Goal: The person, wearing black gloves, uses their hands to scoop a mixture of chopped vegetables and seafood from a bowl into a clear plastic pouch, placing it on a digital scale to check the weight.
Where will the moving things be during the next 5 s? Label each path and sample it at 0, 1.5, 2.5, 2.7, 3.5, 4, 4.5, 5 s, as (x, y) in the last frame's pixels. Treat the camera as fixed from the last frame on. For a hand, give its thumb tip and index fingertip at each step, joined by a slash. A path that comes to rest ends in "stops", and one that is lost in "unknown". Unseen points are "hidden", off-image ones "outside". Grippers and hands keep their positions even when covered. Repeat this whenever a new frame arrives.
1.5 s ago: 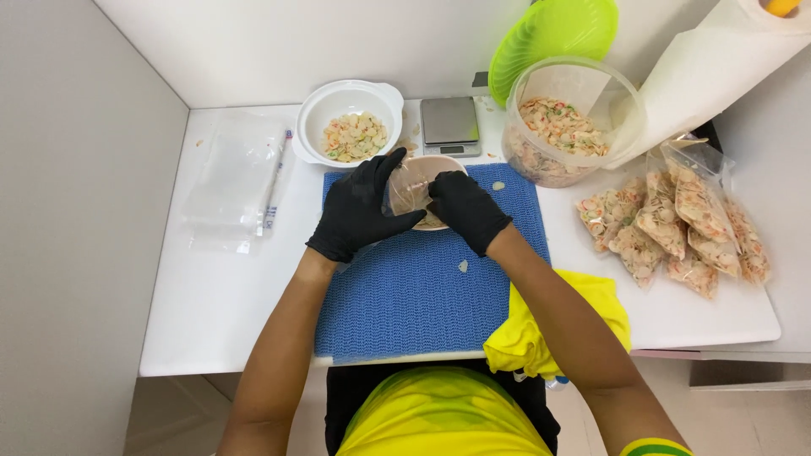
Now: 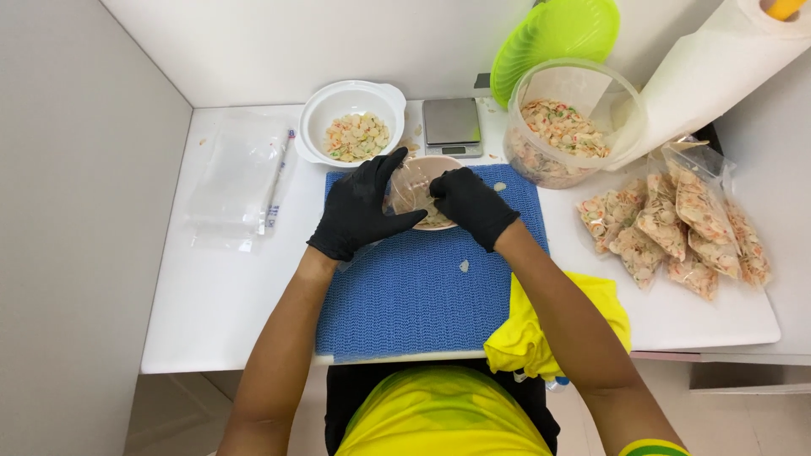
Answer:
right hand: (434, 204)/(428, 195) (436, 202)/(431, 197) (431, 164)/(432, 152) (436, 195)/(433, 182) (424, 213)/(424, 200) (423, 170)/(425, 157) (436, 189)/(432, 184) (429, 202)/(426, 190)

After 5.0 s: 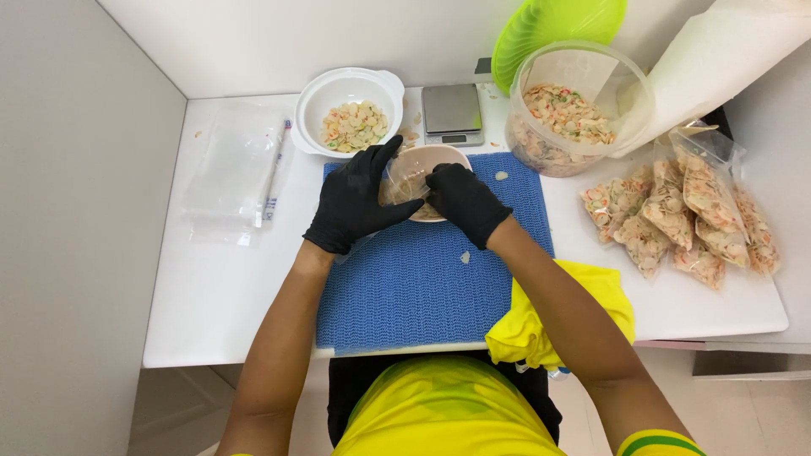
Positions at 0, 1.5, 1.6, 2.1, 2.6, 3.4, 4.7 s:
clear plastic pouch with food mixture: (394, 186) (394, 186) (394, 187) (393, 187) (337, 190) (393, 186) (395, 186)
left hand: (421, 204)/(399, 136) (419, 205)/(399, 138) (420, 206)/(399, 137) (419, 205)/(398, 139) (374, 166)/(334, 102) (424, 202)/(397, 136) (424, 205)/(400, 138)
right hand: (430, 193)/(426, 181) (426, 197)/(423, 180) (428, 193)/(426, 185) (429, 157)/(427, 150) (412, 197)/(411, 181) (436, 156)/(438, 155) (430, 183)/(428, 175)

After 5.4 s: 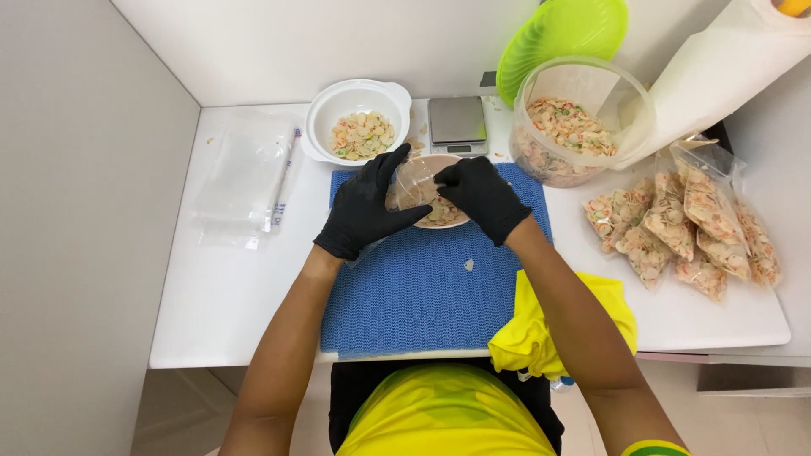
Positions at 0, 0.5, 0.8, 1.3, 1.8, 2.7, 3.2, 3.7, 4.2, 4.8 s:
right hand: (439, 190)/(438, 182) (423, 174)/(418, 159) (437, 194)/(436, 178) (435, 157)/(436, 141) (440, 184)/(436, 179) (433, 163)/(432, 150) (430, 207)/(429, 191) (432, 160)/(435, 157) (435, 192)/(435, 190) (439, 190)/(435, 187)

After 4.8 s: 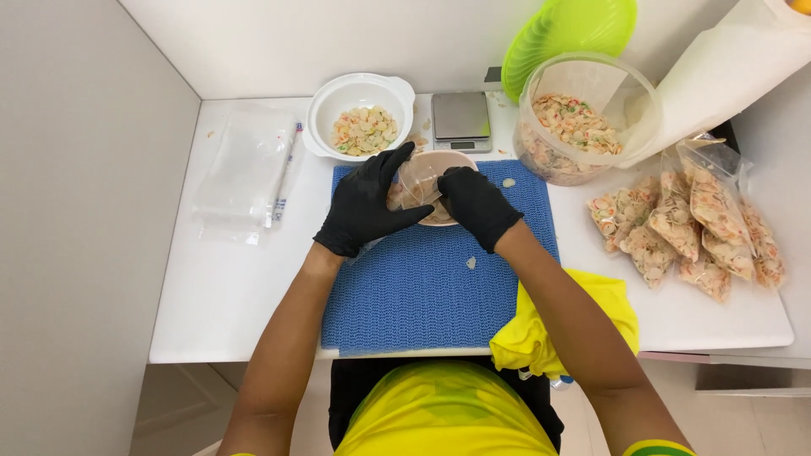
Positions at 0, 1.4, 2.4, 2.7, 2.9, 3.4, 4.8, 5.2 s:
right hand: (442, 186)/(438, 184) (438, 197)/(437, 190) (437, 156)/(439, 147) (433, 196)/(431, 184) (440, 185)/(438, 179) (438, 182)/(439, 182) (435, 156)/(436, 150) (430, 199)/(435, 192)

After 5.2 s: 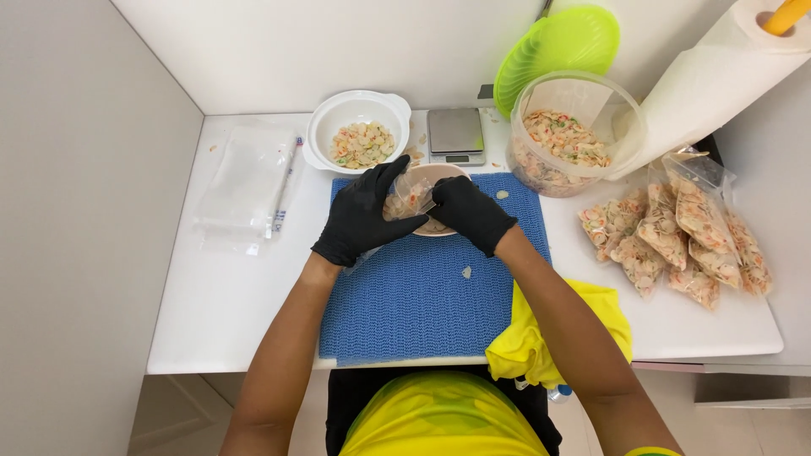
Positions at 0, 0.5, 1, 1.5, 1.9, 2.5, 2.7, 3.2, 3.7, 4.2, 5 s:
clear plastic pouch with food mixture: (398, 201) (380, 199) (382, 204) (377, 204) (391, 203) (394, 204) (393, 204) (393, 204) (393, 204) (394, 205) (368, 218)
left hand: (426, 221)/(407, 155) (415, 208)/(389, 143) (413, 210)/(393, 150) (411, 214)/(391, 151) (423, 214)/(399, 153) (426, 215)/(403, 154) (425, 216)/(402, 155) (424, 216)/(403, 157) (423, 216)/(402, 157) (426, 217)/(403, 155) (567, 439)/(619, 422)
right hand: (427, 211)/(431, 204) (437, 169)/(438, 162) (435, 201)/(431, 191) (441, 186)/(437, 178) (437, 200)/(435, 189) (431, 169)/(434, 166) (413, 216)/(420, 204) (437, 197)/(436, 194) (435, 210)/(431, 197) (439, 176)/(438, 170) (424, 207)/(426, 194)

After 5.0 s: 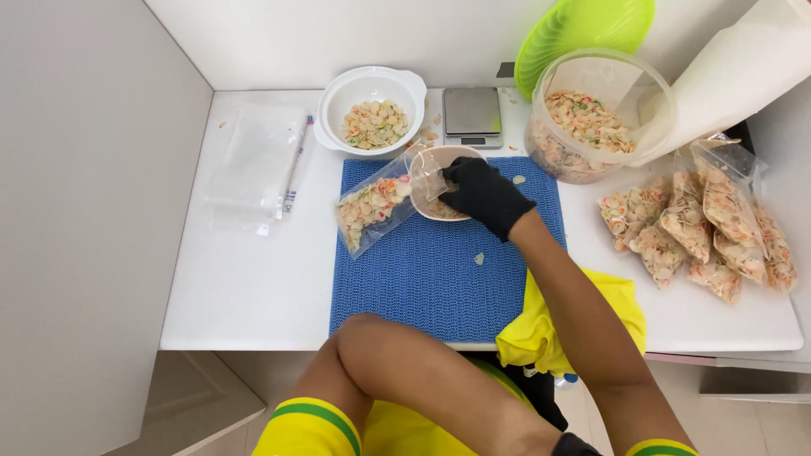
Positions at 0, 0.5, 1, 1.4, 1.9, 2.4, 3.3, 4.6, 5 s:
clear plastic pouch with food mixture: (379, 200) (379, 200) (379, 200) (379, 200) (394, 192) (406, 189) (367, 175) (400, 189) (400, 189)
left hand: (587, 437)/(644, 422) (470, 292)/(491, 279) (557, 338)/(584, 307) (572, 302)/(596, 262) (429, 205)/(402, 122) (434, 211)/(413, 138) (409, 182)/(378, 122) (433, 199)/(415, 136) (432, 200)/(415, 138)
right hand: (438, 191)/(440, 177) (446, 151)/(446, 147) (449, 182)/(452, 179) (450, 181)/(450, 177) (431, 199)/(434, 180) (444, 158)/(446, 152) (443, 196)/(439, 180) (446, 147)/(445, 142) (453, 182)/(451, 175)

